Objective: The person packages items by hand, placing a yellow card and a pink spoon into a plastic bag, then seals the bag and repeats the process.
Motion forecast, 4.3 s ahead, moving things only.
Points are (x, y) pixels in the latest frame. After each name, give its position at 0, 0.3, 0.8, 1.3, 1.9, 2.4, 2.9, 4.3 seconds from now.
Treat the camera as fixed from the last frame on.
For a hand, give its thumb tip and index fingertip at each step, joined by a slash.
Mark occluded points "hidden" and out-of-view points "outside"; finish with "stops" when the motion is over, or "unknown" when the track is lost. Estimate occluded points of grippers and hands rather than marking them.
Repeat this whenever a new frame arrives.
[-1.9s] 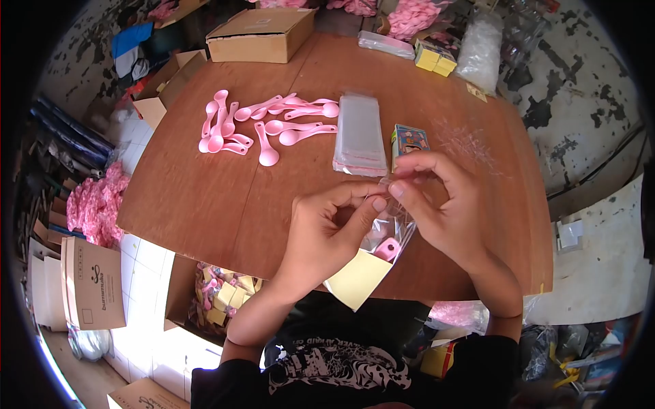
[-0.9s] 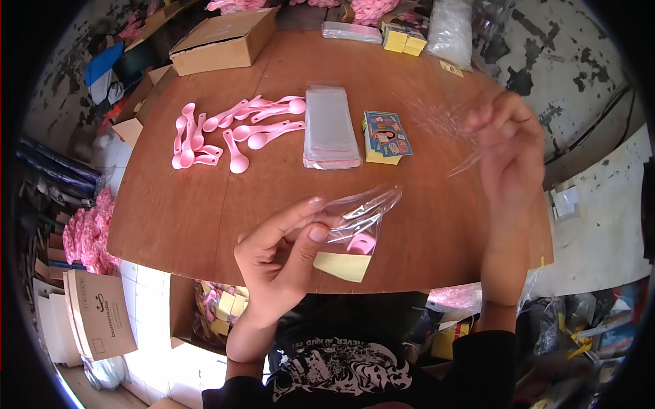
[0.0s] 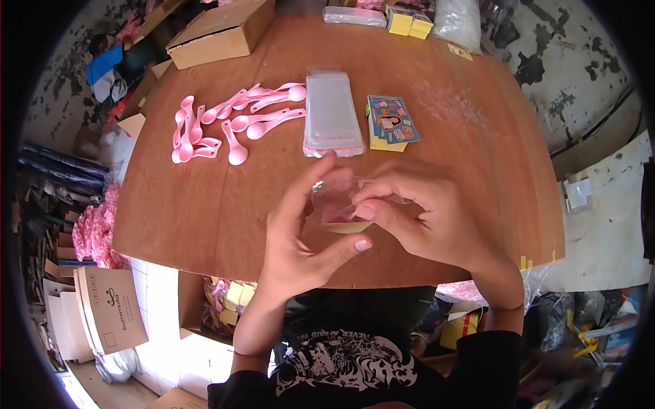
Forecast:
clear bag packed with yellow card and pink spoon: (345, 210) (347, 212) (335, 216) (333, 221) (321, 233) (320, 235) (318, 234) hidden
clear plastic bag: (332, 113) (332, 113) (332, 113) (332, 113) (332, 113) (332, 113) (332, 113) (336, 169)
left hand: (356, 215)/(338, 165) (359, 228)/(347, 185) (312, 199)/(314, 189) (311, 201)/(311, 185) (291, 204)/(305, 193) (284, 201)/(303, 194) (303, 203)/(302, 191) (319, 159)/(331, 127)
right hand: (367, 212)/(360, 192) (372, 184)/(359, 177) (357, 190)/(350, 186) (354, 191)/(346, 185) (354, 199)/(336, 201) (359, 206)/(338, 208) (336, 224)/(339, 209) (341, 164)/(341, 162)

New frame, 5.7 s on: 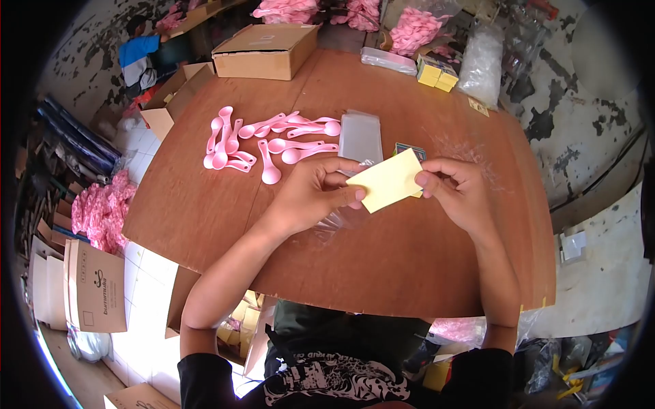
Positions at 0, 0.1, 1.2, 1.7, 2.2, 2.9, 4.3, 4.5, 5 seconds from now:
clear plastic bag: (336, 213) (348, 213) (300, 232) (287, 217) (329, 227) (359, 228) (356, 208) (355, 212) (362, 204)
yellow card with printed front: (387, 181) (383, 186) (289, 259) (277, 247) (316, 247) (349, 244) (347, 231) (348, 234) (352, 219)
pink plastic spoon: (307, 152) (307, 152) (307, 152) (321, 146) (383, 165) (385, 196) (370, 205) (370, 206) (376, 203)
left hand: (364, 192)/(366, 171) (368, 198)/(371, 177) (315, 236)/(315, 194) (296, 220)/(293, 176) (339, 225)/(343, 175) (371, 189)/(379, 195) (345, 176)/(356, 155) (351, 182)/(359, 150) (375, 221)/(369, 160)
right hand: (418, 172)/(415, 166) (415, 175)/(413, 169) (339, 158)/(338, 152) (338, 141)/(335, 131) (415, 145)/(403, 142) (401, 174)/(400, 159) (479, 151)/(478, 148) (443, 161)/(441, 144) (386, 179)/(387, 179)

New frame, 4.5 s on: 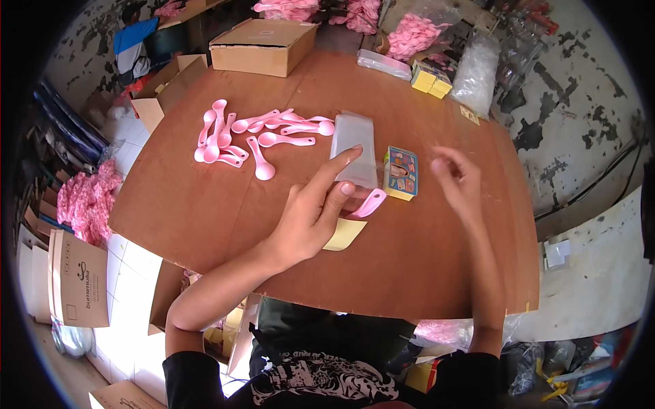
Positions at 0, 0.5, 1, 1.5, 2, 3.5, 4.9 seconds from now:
clear plastic bag: (351, 212) (359, 204) (357, 215) (362, 216) (360, 227) hidden hidden
yellow card with printed front: (344, 233) (349, 219) (356, 230) (357, 232) (356, 239) hidden hidden
clear plastic bag: (354, 141) (354, 141) (354, 141) (354, 141) (354, 141) (354, 141) (339, 169)
left hand: (349, 182)/(357, 151) (371, 222)/(368, 161) (369, 222)/(370, 190) (356, 193)/(363, 186) (339, 196)/(359, 196) (354, 315)/(368, 292) (336, 146)/(333, 139)
right hand: (436, 167)/(435, 150) (385, 181)/(385, 181) (379, 199)/(372, 194) (390, 197)/(383, 191) (393, 203)/(387, 203) (371, 168)/(370, 167) (409, 191)/(410, 177)

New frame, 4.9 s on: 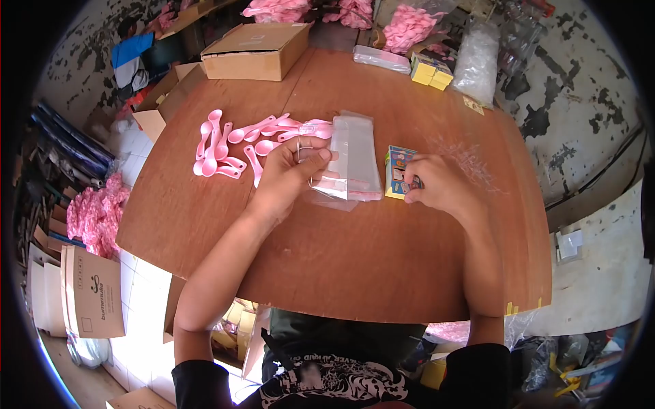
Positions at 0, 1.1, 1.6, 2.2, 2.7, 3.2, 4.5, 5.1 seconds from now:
clear plastic bag: (336, 176) (359, 202) (351, 211) (373, 215) (364, 199) (340, 194) (346, 205) (355, 199)
yellow card with printed front: (403, 168) (363, 189) (352, 214) (346, 247) (340, 234) (331, 215) (335, 230) (342, 231)
pink plastic spoon: (270, 147) (270, 147) (270, 147) (270, 147) (288, 127) (405, 129) (347, 185) (353, 196)
left hand: (329, 153)/(327, 145) (369, 192)/(374, 179) (381, 177)/(390, 167) (367, 253)/(371, 237) (366, 238)/(370, 219) (358, 213)/(355, 199) (362, 226)/(365, 178) (350, 198)/(345, 149)
right hand: (412, 193)/(413, 178) (393, 165)/(388, 161) (384, 192)/(375, 187) (342, 121)/(340, 120) (307, 129)/(312, 126) (444, 105)/(434, 107) (367, 157)/(364, 155) (379, 160)/(374, 155)

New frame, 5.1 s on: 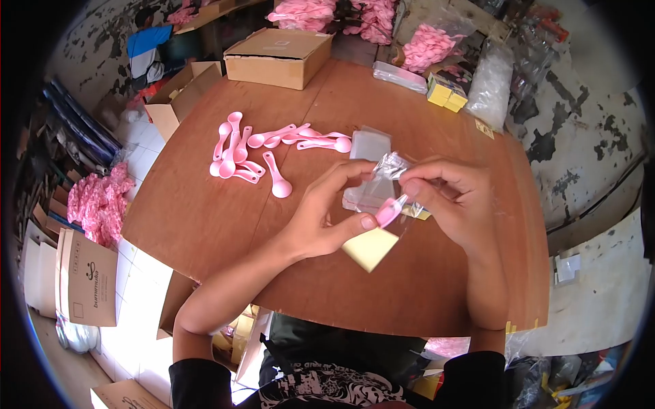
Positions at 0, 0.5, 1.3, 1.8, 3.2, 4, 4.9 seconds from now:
clear plastic bag: (379, 215) (369, 244) (384, 235) (378, 216) (375, 231) (370, 229) hidden
yellow card with printed front: (369, 245) (357, 267) (376, 257) (369, 235) (372, 241) (367, 237) hidden
pink plastic spoon: (387, 214) (381, 237) (395, 232) (385, 214) (389, 212) (388, 210) hidden
thin clear adhesive backing strip: hidden hidden (443, 188) (460, 177) hidden hidden hidden
left hand: (378, 214)/(376, 167) (372, 218)/(381, 195) (376, 225)/(389, 193) (371, 198)/(373, 172) (354, 201)/(364, 199) (362, 204)/(364, 191) (261, 348)/(252, 324)
right hand: (409, 181)/(404, 176) (386, 197)/(393, 193) (468, 169)/(469, 169) (464, 173)/(466, 160) (401, 207)/(395, 208) (390, 218)/(393, 208) (375, 216)/(378, 195)

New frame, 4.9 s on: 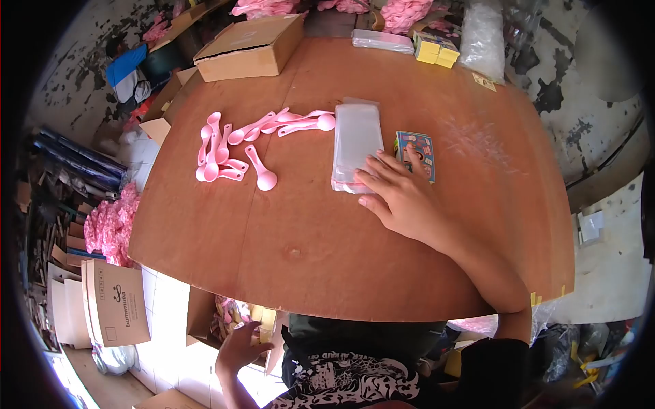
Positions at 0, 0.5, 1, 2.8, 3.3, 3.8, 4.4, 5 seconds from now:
clear plastic bag: (357, 143) (357, 143) (358, 148) hidden hidden (341, 157) (333, 162) (363, 179)
left hand: (275, 345)/(264, 321) (340, 174)/(351, 159) (346, 186)/(362, 167) unknown
right hand: (366, 194)/(367, 171) (385, 178)/(380, 161) (382, 169)/(383, 169) unknown

